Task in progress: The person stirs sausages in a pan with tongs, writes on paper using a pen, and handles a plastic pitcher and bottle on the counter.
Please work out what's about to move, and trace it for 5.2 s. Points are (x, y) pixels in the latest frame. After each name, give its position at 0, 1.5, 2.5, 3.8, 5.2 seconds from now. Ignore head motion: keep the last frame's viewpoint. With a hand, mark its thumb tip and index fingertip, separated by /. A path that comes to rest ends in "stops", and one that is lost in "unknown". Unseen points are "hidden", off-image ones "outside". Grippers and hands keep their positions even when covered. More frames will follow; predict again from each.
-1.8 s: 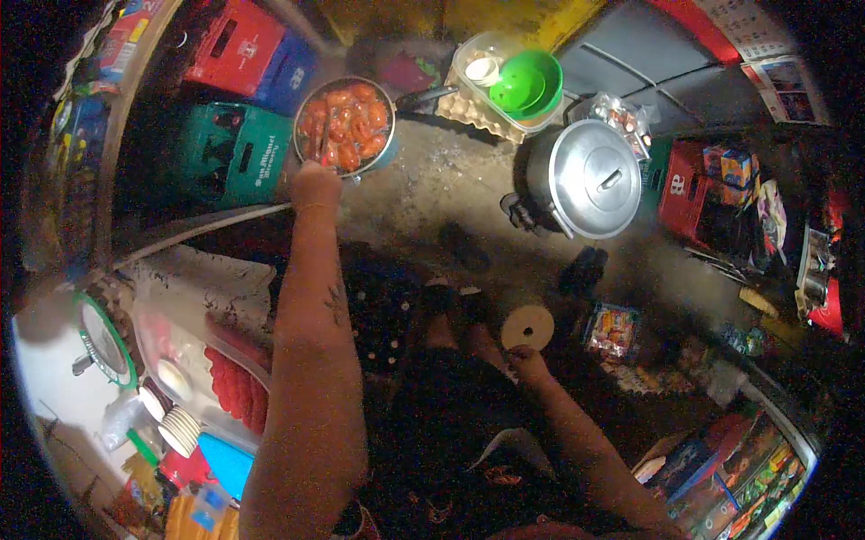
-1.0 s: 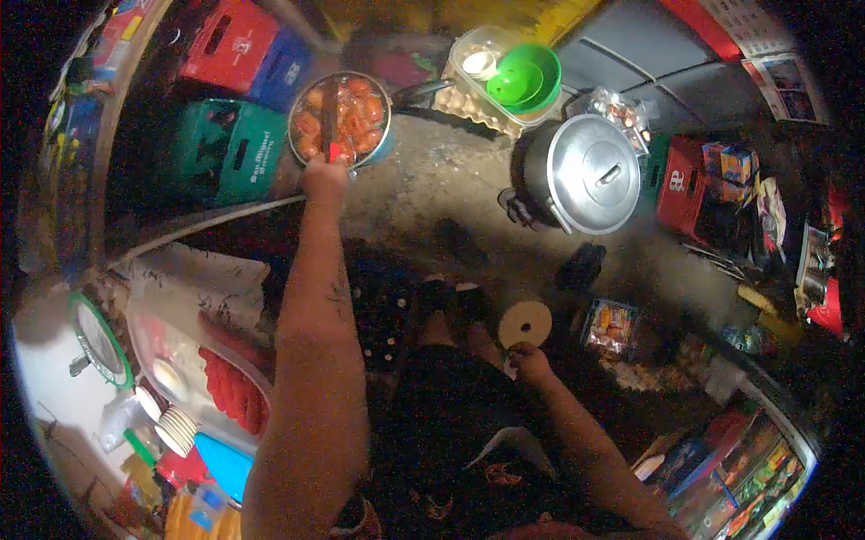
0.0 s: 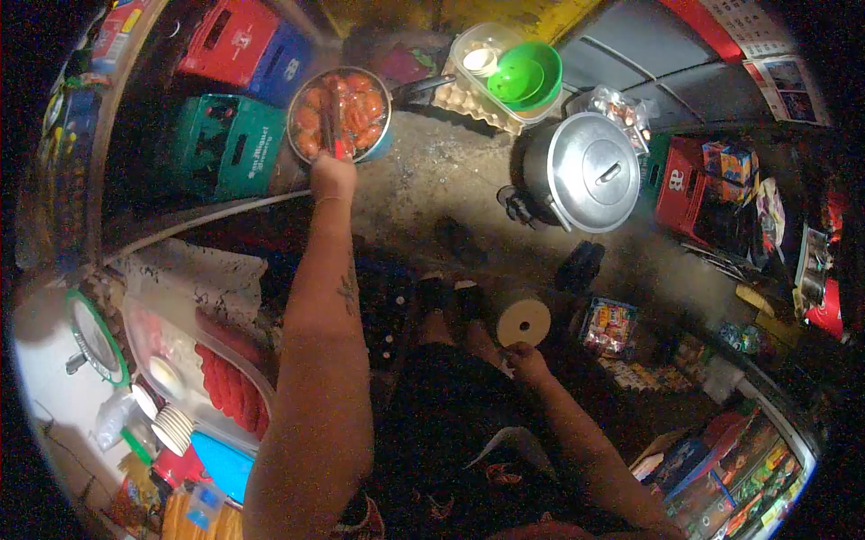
metal tongs with red handles: (334, 124) (336, 174) (326, 176) (334, 174) (338, 178)
left hand: (347, 154)/(333, 157) (347, 196)/(333, 199) (347, 211)/(331, 210) (349, 213)/(341, 218) (353, 213)/(342, 215)
right hand: (508, 355)/(506, 349) (523, 359)/(524, 352) (518, 362)/(520, 355) (518, 360)/(519, 354) (513, 365)/(513, 357)

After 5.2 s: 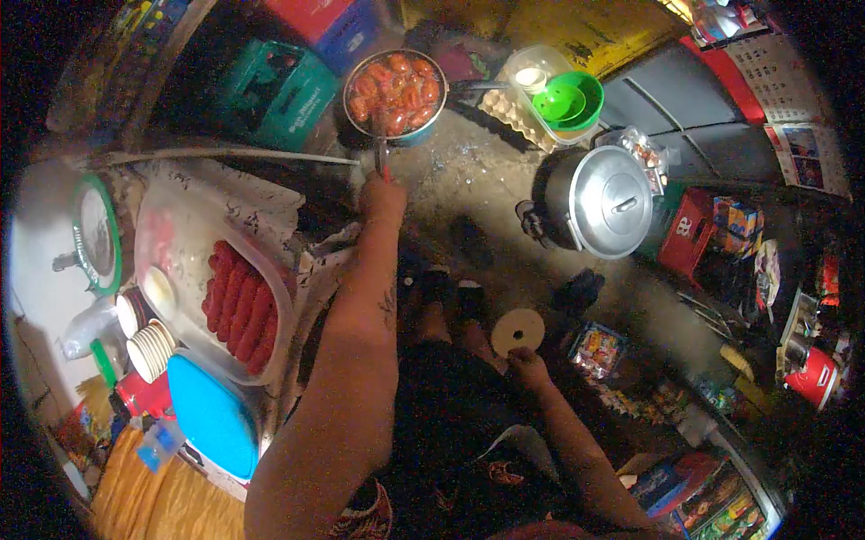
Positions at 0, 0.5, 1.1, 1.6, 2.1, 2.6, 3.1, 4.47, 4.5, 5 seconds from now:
metal tongs with red handles: (381, 148) (378, 142) (378, 148) (399, 111) (217, 316) (197, 332) (219, 335) stops
left hand: (394, 179)/(381, 179) (387, 168)/(375, 169) (387, 181)/(376, 183) (430, 184)/(403, 167) (258, 406)/(218, 397) (246, 411)/(207, 403) (357, 500)/(354, 492) (230, 483)/(227, 480) (220, 477)/(215, 474) (176, 435)/(158, 439)
right hand: (509, 360)/(510, 353) (507, 362)/(509, 357) (513, 360)/(515, 354) (529, 354)/(527, 347) (556, 331)/(550, 316) (524, 331)/(522, 315) (428, 443)/(420, 430) (377, 436)/(378, 425) (375, 436)/(376, 425) (331, 455)/(328, 441)

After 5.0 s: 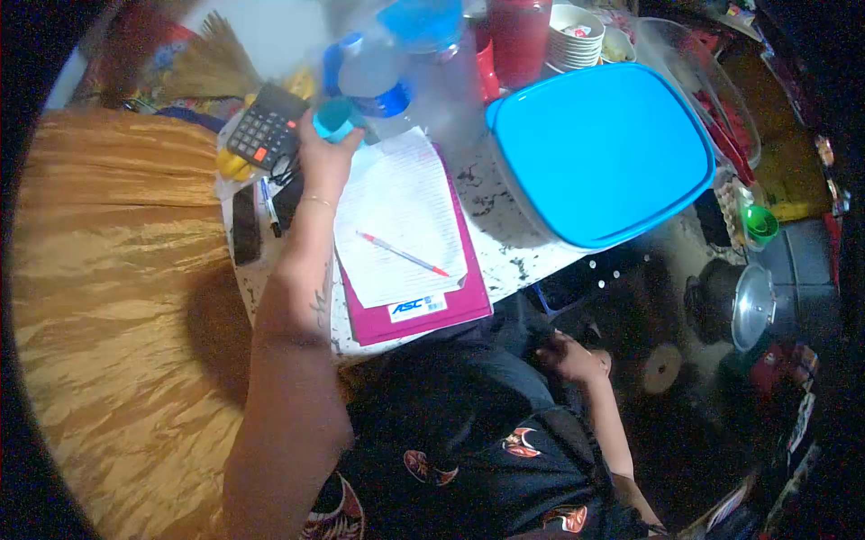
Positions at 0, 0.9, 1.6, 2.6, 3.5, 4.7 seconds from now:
small teal plastic cup: (334, 121) (499, 335) (346, 115) stops
red and clear ballpoint pen: (403, 254) (403, 254) (403, 254) (402, 251) (471, 247) (475, 245)
left hand: (358, 131)/(309, 109) (486, 344)/(509, 308) (363, 130)/(325, 104) (317, 218)/(304, 206) (330, 217)/(321, 212) (328, 217)/(322, 208)
right hand: (541, 354)/(543, 335) (559, 326)/(546, 323) (564, 370)/(567, 361) (395, 307)/(398, 287) (416, 262)/(415, 262) (415, 247)/(415, 245)

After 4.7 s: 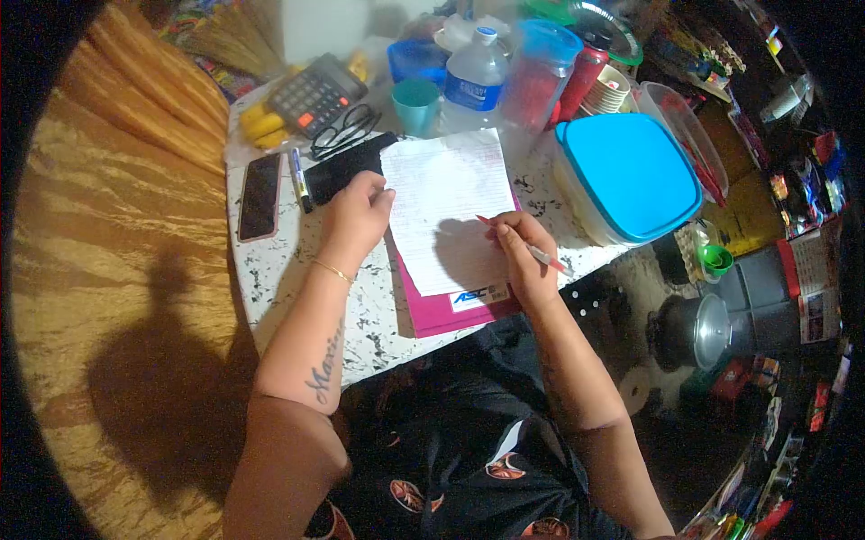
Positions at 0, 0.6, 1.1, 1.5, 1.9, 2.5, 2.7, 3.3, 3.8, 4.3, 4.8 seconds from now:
red and clear ballpoint pen: (524, 246) (523, 248) (535, 238) (533, 239) (534, 239) (559, 234) (559, 232) (555, 231) (554, 232) (552, 233) (540, 239)
right hand: (501, 228)/(495, 228) (496, 233)/(493, 228) (516, 223)/(508, 222) (515, 225)/(508, 222) (516, 225)/(507, 221) (551, 215)/(544, 209) (552, 214)/(546, 209) (548, 215)/(540, 211) (546, 214)/(537, 210) (541, 215)/(535, 209) (521, 222)/(517, 217)

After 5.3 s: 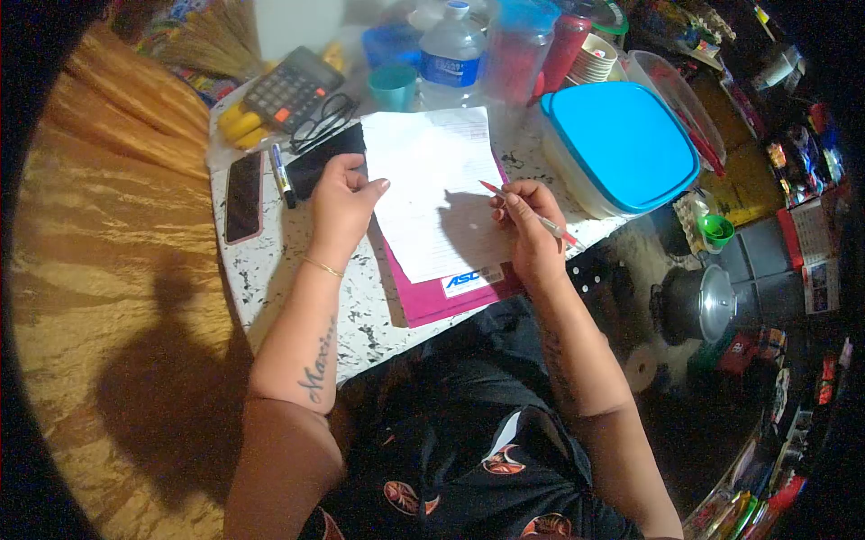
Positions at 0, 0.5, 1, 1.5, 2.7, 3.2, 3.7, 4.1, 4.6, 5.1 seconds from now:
red and clear ballpoint pen: (531, 215) (531, 216) (531, 215) (529, 214) (533, 216) (532, 215) (530, 216) (551, 221) (559, 225) (562, 224)
left hand: (382, 183)/(363, 165) (379, 185)/(366, 169) (378, 184)/(361, 162) (381, 189)/(372, 141) (383, 185)/(365, 136) (388, 187)/(372, 148) (384, 182)/(370, 155) (380, 180)/(371, 172) (375, 176)/(364, 177) (378, 178)/(370, 179)
right hand: (509, 199)/(506, 194) (509, 200)/(505, 195) (508, 200)/(504, 194) (512, 200)/(507, 195) (508, 201)/(505, 195) (510, 199)/(506, 194) (510, 200)/(505, 195) (528, 205)/(528, 196) (544, 208)/(540, 202) (546, 210)/(543, 201)

